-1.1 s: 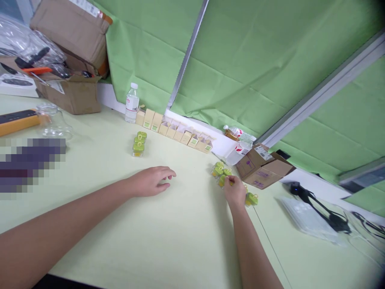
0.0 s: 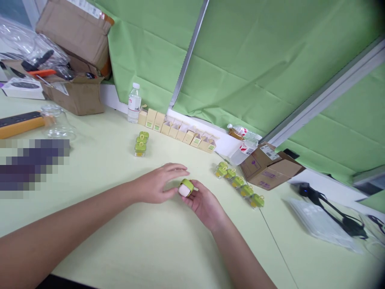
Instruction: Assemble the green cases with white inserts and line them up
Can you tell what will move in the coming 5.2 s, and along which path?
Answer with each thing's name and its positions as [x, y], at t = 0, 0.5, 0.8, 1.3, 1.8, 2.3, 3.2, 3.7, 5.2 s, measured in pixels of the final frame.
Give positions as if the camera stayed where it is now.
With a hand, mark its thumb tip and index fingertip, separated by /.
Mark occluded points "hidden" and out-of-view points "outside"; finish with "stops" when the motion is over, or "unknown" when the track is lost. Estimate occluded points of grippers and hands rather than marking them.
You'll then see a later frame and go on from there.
green case lid: [188, 185] [184, 186] [188, 190] [183, 189] [179, 186] [174, 174] [172, 170] [174, 173] [179, 187]
pinkish-white insert: [184, 190] [183, 192] [182, 195] [183, 193] [185, 195] [194, 187] [193, 184] stops
clear plastic case cup: [170, 177] [165, 167] stops
left hand: [176, 187]/[191, 175] [179, 191]/[195, 185] [177, 195]/[196, 190] [175, 197]/[196, 190] [172, 193]/[189, 184] [172, 175]/[181, 168] [173, 174]/[177, 166] [176, 174]/[182, 168] [180, 190]/[178, 190]
right hand: [191, 181]/[187, 181] [184, 188]/[182, 180] [181, 191]/[180, 181] [179, 198]/[179, 177] [187, 201]/[178, 182] [192, 190]/[188, 182] [191, 186]/[193, 179] [194, 184]/[198, 173] [186, 189]/[182, 188]

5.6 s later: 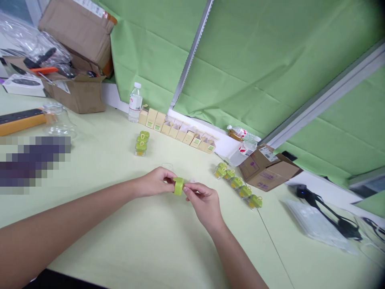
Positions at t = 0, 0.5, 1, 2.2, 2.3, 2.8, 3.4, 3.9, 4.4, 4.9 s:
small yellow loop: hidden hidden [178, 180] [182, 178] [181, 180] [188, 180] [182, 203] stops
left hand: [180, 190]/[180, 190] [178, 186]/[175, 187] [176, 181]/[175, 182] [181, 183]/[180, 178] [179, 185]/[181, 181] [181, 184]/[183, 180] [171, 192]/[182, 180] [167, 181]/[178, 169] [162, 169]/[173, 160] [172, 176]/[174, 170]
right hand: [185, 188]/[182, 186] [182, 189]/[184, 183] [180, 194]/[182, 184] [185, 189]/[183, 183] [186, 188]/[183, 185] [190, 183]/[191, 185] [187, 204]/[183, 204] [205, 179]/[221, 198] [199, 181]/[209, 194] [196, 180]/[197, 185]

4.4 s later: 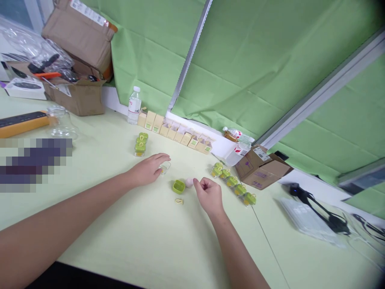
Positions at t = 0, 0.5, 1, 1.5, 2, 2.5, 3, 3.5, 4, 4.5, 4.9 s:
green case lid: [179, 186] [179, 186] [179, 186] [179, 189] [175, 177] [172, 170] [175, 176] [177, 187] [179, 187] [182, 186] [182, 185]
small yellow loop: [179, 201] [179, 201] [179, 201] [179, 201] [179, 201] [180, 194] [185, 181] [179, 185] hidden hidden hidden
left hand: [160, 169]/[171, 160] [170, 175]/[172, 170] [173, 190]/[179, 175] [173, 194]/[184, 184] [168, 184]/[178, 173] [166, 176]/[176, 166] [168, 182]/[181, 174] [170, 194]/[184, 188] [175, 193]/[187, 185] [183, 191]/[186, 180] [183, 188]/[186, 179]
right hand: [196, 180]/[205, 192] [193, 179]/[194, 184] [191, 182]/[190, 185] [187, 185]/[186, 188] [186, 188]/[186, 192] [183, 194]/[184, 198] [188, 184]/[187, 182] [185, 189]/[179, 188] [185, 190]/[180, 190] [184, 189]/[182, 192] [185, 189]/[181, 194]

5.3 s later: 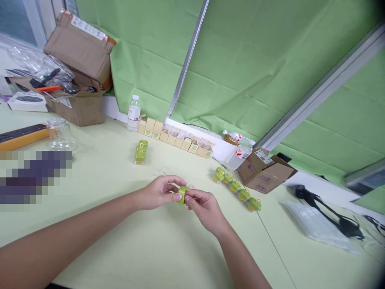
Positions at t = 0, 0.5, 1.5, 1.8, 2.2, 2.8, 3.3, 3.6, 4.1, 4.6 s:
green case lid: [183, 194] [185, 194] [184, 198] [185, 198] [183, 200] [181, 203] [180, 203] [180, 201] [181, 201] [183, 196]
left hand: [183, 197]/[186, 187] [184, 195]/[187, 186] [186, 195]/[183, 193] [185, 196]/[183, 196] [182, 197]/[181, 196] [182, 199]/[180, 199] [180, 199]/[179, 199] [181, 198]/[180, 198] [178, 197]/[179, 198] [176, 196]/[181, 194]
right hand: [186, 197]/[182, 201] [186, 194]/[190, 195] [183, 195]/[187, 195] [183, 195]/[187, 195] [181, 196]/[185, 196] [179, 201]/[184, 199] [179, 201]/[184, 199] [179, 201]/[183, 198] [179, 199]/[183, 198] [181, 198]/[184, 194]

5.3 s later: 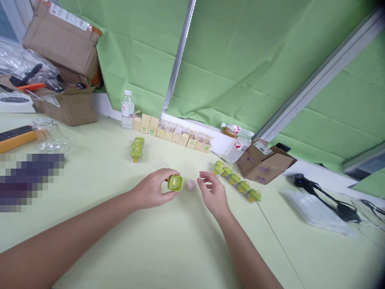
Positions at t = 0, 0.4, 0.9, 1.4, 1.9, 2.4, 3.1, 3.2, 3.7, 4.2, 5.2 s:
pinkish-white insert: [190, 185] [190, 184] [183, 186] [180, 188] [180, 188] [186, 184] [186, 183] [186, 183] [184, 184] [184, 185] [176, 189]
small yellow loop: [175, 183] [174, 182] hidden hidden hidden [172, 181] [172, 179] [172, 179] [172, 180] [172, 181] [170, 176]
left hand: [176, 191]/[181, 177] [174, 189]/[179, 175] [170, 189]/[181, 178] [172, 189]/[182, 179] [176, 195]/[183, 182] [183, 185]/[184, 182] [182, 186]/[184, 178] [181, 185]/[184, 178] [182, 186]/[184, 181] [182, 186]/[188, 183] [176, 182]/[181, 185]
right hand: [197, 179]/[198, 174] [188, 185]/[188, 181] [187, 183]/[183, 182] [183, 187]/[179, 180] [178, 192]/[178, 180] [186, 186]/[190, 180] [187, 187]/[192, 180] [187, 186]/[191, 179] [184, 189]/[188, 181] stops

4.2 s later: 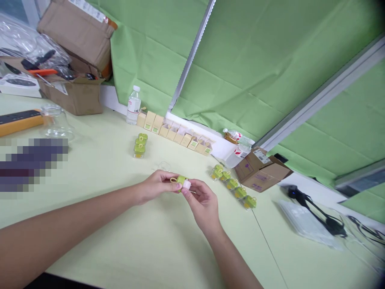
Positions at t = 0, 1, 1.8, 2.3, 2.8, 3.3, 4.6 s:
green case lid: [181, 182] [178, 180] [179, 178] [178, 177] [176, 183] [174, 195] [190, 188]
pinkish-white insert: [186, 185] [179, 188] [181, 186] [180, 184] hidden hidden [186, 192]
small yellow loop: [173, 180] [172, 175] hidden hidden [176, 178] [177, 190] hidden
left hand: [183, 185]/[189, 183] [178, 181]/[183, 184] [181, 179]/[180, 184] [181, 177]/[180, 182] [178, 192]/[181, 183] [173, 205]/[177, 197] [170, 174]/[174, 158]

